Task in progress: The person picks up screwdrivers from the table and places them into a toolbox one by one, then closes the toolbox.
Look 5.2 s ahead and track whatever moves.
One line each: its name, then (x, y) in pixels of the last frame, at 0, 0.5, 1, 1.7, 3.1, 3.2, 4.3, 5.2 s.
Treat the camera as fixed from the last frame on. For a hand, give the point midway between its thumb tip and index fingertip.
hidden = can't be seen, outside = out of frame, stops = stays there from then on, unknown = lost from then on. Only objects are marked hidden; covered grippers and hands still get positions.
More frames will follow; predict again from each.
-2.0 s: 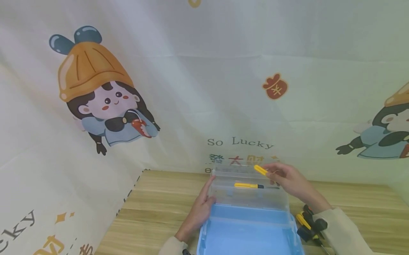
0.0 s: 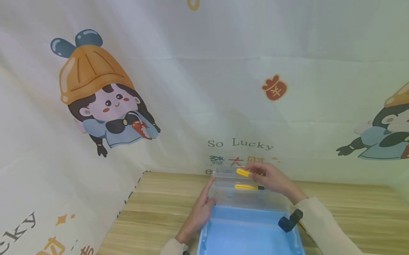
small yellow-handled screwdriver: (249, 174) (249, 177) (249, 179) (248, 181) (248, 183) stops

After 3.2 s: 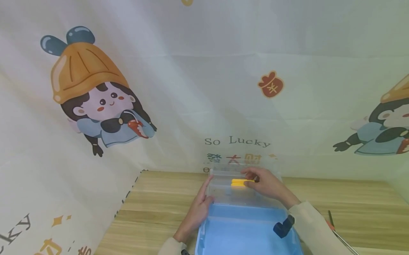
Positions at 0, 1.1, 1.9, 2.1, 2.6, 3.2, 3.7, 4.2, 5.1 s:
right hand: (235, 175) (236, 175) (240, 169) (241, 168) (248, 165) (262, 167) (272, 172) (277, 178) (286, 194)

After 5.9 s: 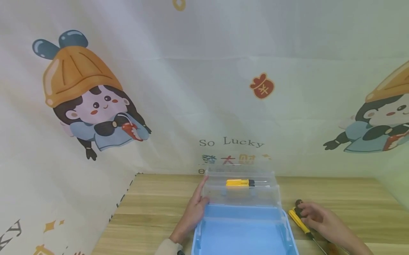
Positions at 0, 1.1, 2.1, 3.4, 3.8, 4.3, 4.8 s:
larger yellow-handled screwdriver: (302, 227) (302, 227) (294, 233) (294, 231) (294, 230) stops
right hand: (288, 208) (291, 218) (287, 221) (282, 223) (282, 222) stops

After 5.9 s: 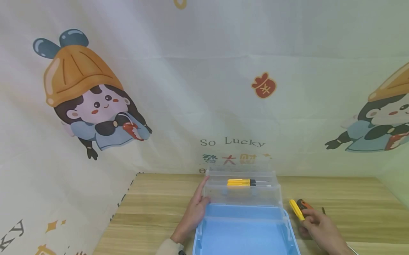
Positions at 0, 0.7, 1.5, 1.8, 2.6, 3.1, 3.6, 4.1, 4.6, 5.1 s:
larger yellow-handled screwdriver: (302, 217) (305, 215) (309, 211) (309, 208) (308, 205) (306, 203) (304, 200) (300, 197) (297, 193) (296, 190)
right hand: (291, 210) (295, 206) (297, 203) (297, 201) (296, 199) (293, 196) (290, 193) (287, 190) (284, 187) (284, 184)

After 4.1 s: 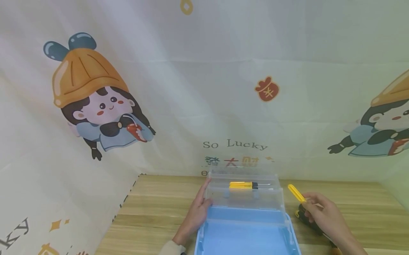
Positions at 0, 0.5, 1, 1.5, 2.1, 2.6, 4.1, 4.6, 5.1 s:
larger yellow-handled screwdriver: (303, 200) (300, 197) (298, 193) (299, 189) (297, 186) (295, 184) (286, 179) (280, 177) (274, 176)
right hand: (289, 193) (287, 190) (286, 187) (286, 182) (285, 180) (282, 178) (274, 173) (269, 172) (264, 170)

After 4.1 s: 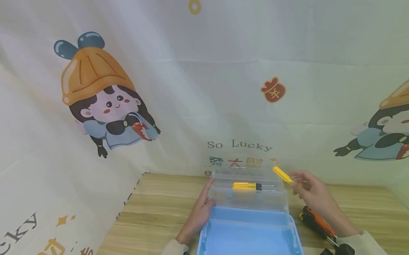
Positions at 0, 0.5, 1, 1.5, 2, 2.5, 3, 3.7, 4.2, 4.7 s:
larger yellow-handled screwdriver: (290, 181) (284, 178) (278, 178) (274, 177) (270, 176) (265, 175) (263, 175) (259, 175) (255, 177) (254, 178)
right hand: (278, 175) (273, 173) (268, 171) (264, 171) (260, 172) (256, 172) (254, 172) (249, 172) (247, 173) (244, 176)

